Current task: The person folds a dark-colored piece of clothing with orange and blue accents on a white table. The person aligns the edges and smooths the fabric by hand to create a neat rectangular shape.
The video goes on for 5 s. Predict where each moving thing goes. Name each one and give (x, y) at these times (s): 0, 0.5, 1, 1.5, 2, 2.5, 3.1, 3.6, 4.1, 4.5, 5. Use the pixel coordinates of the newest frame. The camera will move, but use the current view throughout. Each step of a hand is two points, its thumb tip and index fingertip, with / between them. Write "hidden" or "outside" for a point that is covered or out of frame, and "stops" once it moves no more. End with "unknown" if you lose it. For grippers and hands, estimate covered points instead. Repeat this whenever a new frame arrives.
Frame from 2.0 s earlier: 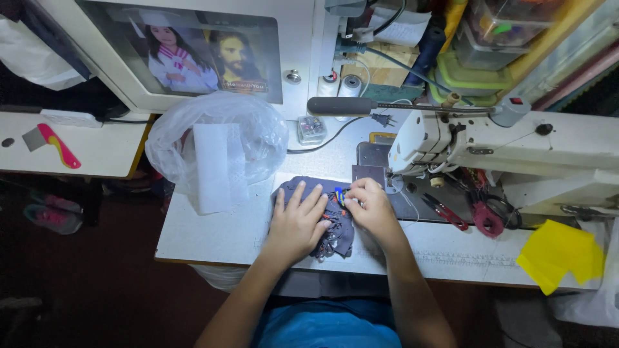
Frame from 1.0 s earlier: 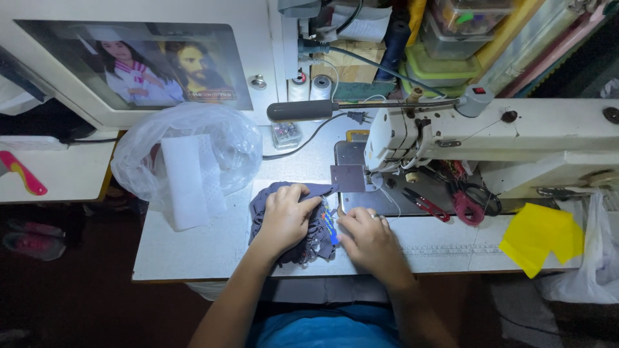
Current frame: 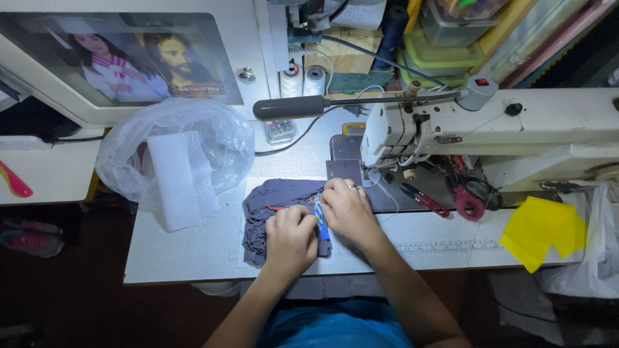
left hand: (310, 231)/(313, 228) (281, 237)/(289, 231) (275, 228)/(275, 218) (299, 216)/(307, 209) (306, 215)/(316, 202) (291, 209)/(302, 189) (275, 246)/(274, 233) (275, 252)/(272, 227) (272, 262)/(274, 243) (271, 258)/(273, 245) (285, 253)/(283, 247)
right hand: (323, 205)/(326, 207) (322, 208)/(320, 203) (302, 210)/(308, 207) (326, 202)/(332, 209) (331, 220)/(330, 209) (335, 224)/(327, 214) (293, 239)/(289, 223) (304, 214)/(305, 210) (298, 258)/(309, 241) (308, 244)/(315, 241) (295, 259)/(300, 249)

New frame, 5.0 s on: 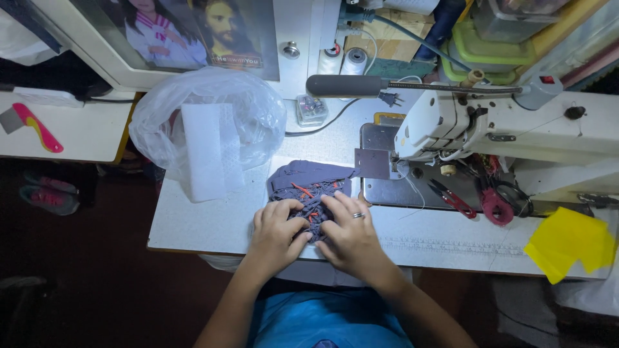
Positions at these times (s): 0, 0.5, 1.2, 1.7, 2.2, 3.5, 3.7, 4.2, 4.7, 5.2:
left hand: (307, 236)/(306, 230) (307, 236)/(305, 227) (289, 241)/(288, 230) (284, 244)/(283, 233) (290, 246)/(286, 227) (315, 233)/(301, 187) (330, 234)/(321, 189) (339, 218)/(329, 185) (327, 166)/(331, 156) (327, 169)/(329, 159)
right hand: (318, 243)/(324, 234) (332, 238)/(332, 232) (307, 239)/(303, 224) (312, 241)/(311, 232) (314, 239)/(315, 235) (352, 228)/(345, 215) (343, 230)/(340, 204) (354, 200)/(350, 184) (342, 178)/(351, 179) (351, 169)/(347, 173)

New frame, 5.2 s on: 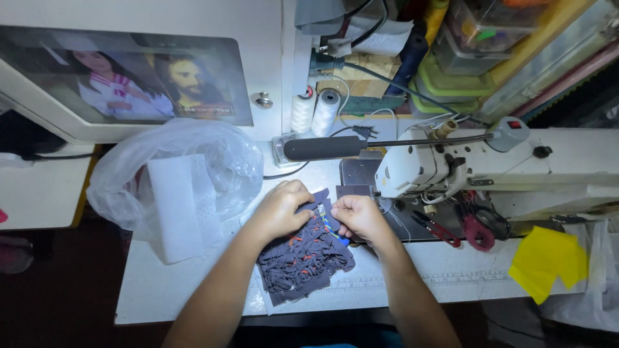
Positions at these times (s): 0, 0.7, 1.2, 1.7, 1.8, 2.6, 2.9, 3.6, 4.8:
dark fabric with orange and blue scraps: (305, 250) (304, 248) (300, 243) (301, 245) (300, 245) (291, 245) (289, 246) (290, 245) (296, 244)
left hand: (310, 214)/(312, 203) (310, 204)/(315, 201) (295, 195)/(304, 192) (301, 219)/(302, 205) (302, 214)/(301, 205) (286, 230)/(292, 211) (282, 230)/(291, 213) (293, 239)/(300, 206) (298, 230)/(300, 203)
right hand: (335, 212)/(331, 215) (329, 219)/(321, 215) (334, 202)/(328, 197) (327, 215)/(326, 219) (333, 215)/(326, 219) (306, 249)/(306, 241) (316, 228)/(315, 226) (309, 233)/(309, 234) (327, 221)/(319, 216)

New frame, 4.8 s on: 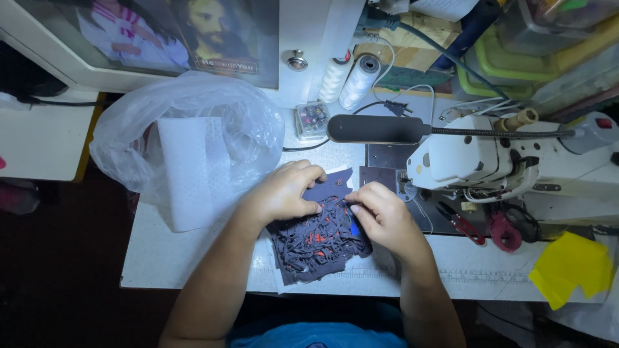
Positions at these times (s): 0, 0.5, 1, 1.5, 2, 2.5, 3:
left hand: (319, 211)/(322, 182) (318, 178)/(325, 165) (253, 142)/(269, 123) (253, 233)/(252, 214) (248, 295)/(243, 269) (224, 302)/(240, 298) (245, 281)/(248, 284)
right hand: (353, 207)/(345, 200) (369, 192)/(356, 187) (294, 255)/(296, 212) (294, 248)/(293, 208) (328, 272)/(313, 262) unknown

